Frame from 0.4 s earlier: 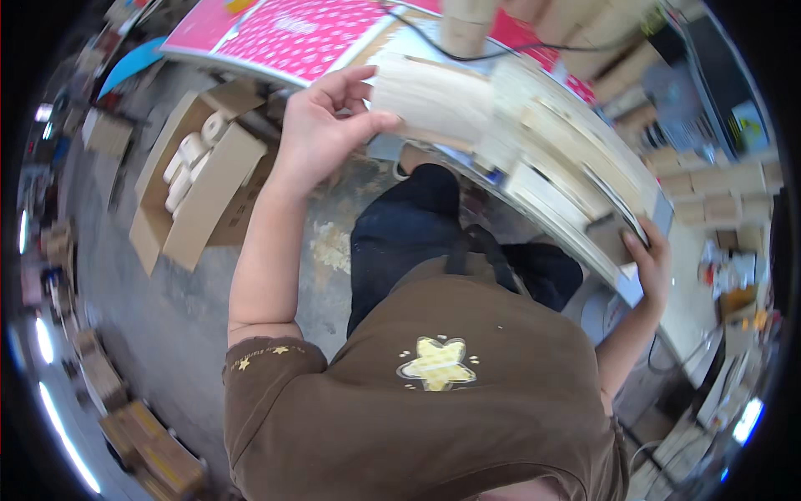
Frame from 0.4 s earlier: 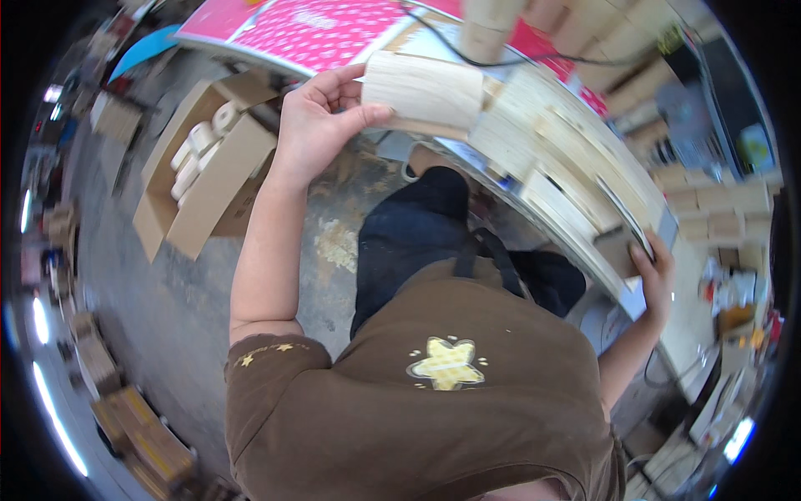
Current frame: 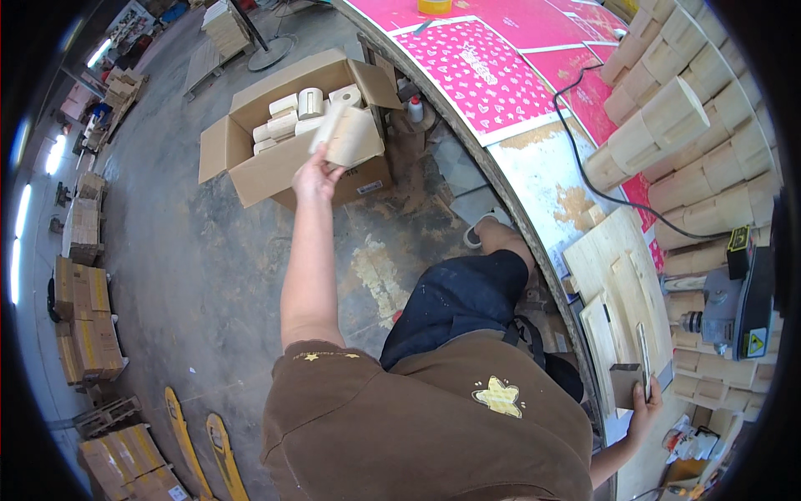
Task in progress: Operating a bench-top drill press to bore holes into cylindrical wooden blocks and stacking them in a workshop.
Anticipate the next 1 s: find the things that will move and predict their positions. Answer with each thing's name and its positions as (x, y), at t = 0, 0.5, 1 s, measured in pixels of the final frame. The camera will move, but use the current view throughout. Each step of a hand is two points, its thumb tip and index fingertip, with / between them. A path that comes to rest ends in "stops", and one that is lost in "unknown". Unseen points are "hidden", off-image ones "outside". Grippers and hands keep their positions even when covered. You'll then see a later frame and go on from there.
cylindrical wooden block: (347, 134) (277, 226) (277, 226)
left hand: (320, 142)/(323, 143) (367, 110)/(365, 107) (370, 286)/(364, 283)

